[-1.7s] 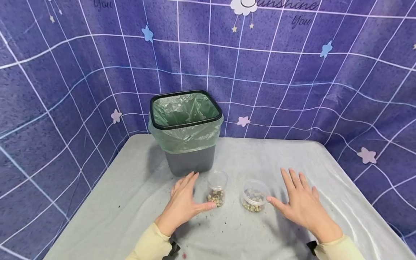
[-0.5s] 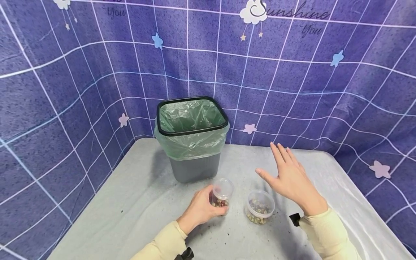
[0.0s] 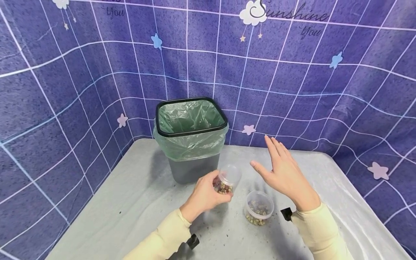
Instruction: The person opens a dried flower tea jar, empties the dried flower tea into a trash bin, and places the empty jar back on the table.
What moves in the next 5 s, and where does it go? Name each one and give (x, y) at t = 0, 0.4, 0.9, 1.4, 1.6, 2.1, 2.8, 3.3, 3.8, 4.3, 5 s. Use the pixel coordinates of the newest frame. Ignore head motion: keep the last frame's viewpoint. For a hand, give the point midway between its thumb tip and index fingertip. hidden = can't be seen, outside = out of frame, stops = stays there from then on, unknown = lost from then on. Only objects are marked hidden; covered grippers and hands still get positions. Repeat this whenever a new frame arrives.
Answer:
tall clear plastic jar of dried flower tea: (226, 182) (234, 168) (240, 161) (240, 161) (242, 164) (243, 168) stops
clear plastic screw lid: (230, 173) (241, 158) (250, 152) (253, 154) (254, 158) (255, 162) stops
left hand: (225, 187) (230, 175) (239, 165) (238, 166) (238, 168) (238, 171) (237, 172) (237, 173) (238, 173) (237, 174) (235, 175)
right hand: (255, 149) (256, 143) (257, 140) (247, 151) (248, 153) (248, 154) (248, 154) (247, 155) stops

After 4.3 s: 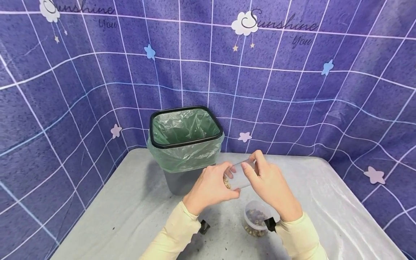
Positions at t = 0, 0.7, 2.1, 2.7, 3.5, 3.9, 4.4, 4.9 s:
left hand: (233, 183) (231, 185) (231, 189) (231, 191) (230, 191) (230, 191) stops
right hand: (241, 164) (240, 165) (240, 167) (238, 168) (237, 170) (236, 171) (234, 173) (235, 175)

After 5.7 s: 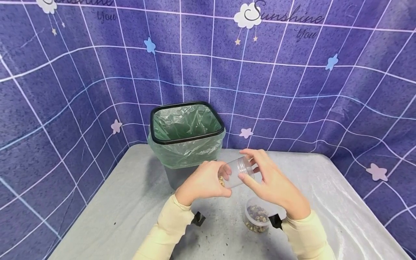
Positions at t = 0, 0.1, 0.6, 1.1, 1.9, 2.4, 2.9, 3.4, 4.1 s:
left hand: (225, 184) (224, 182) (222, 179) (223, 177) (222, 173) stops
right hand: (236, 164) (236, 161) (240, 157) (244, 160) (246, 159) (242, 160) (241, 161) (239, 163) (239, 164)

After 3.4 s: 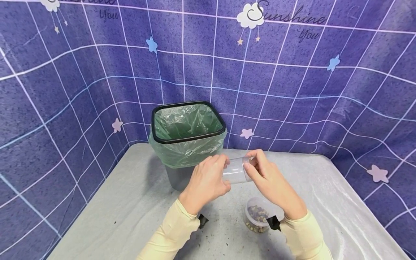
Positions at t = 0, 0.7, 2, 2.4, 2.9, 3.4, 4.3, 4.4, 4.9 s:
right hand: (241, 163) (240, 164) (241, 168) (243, 172) (243, 172) (242, 171) (240, 166) stops

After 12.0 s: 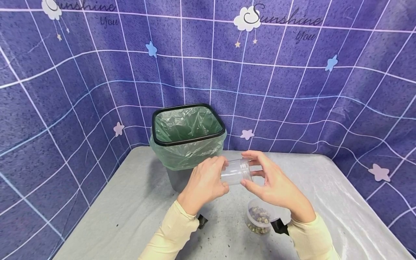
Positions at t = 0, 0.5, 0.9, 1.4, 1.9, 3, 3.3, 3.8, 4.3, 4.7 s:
right hand: (237, 168) (239, 164) (240, 161) (242, 160) (243, 166) stops

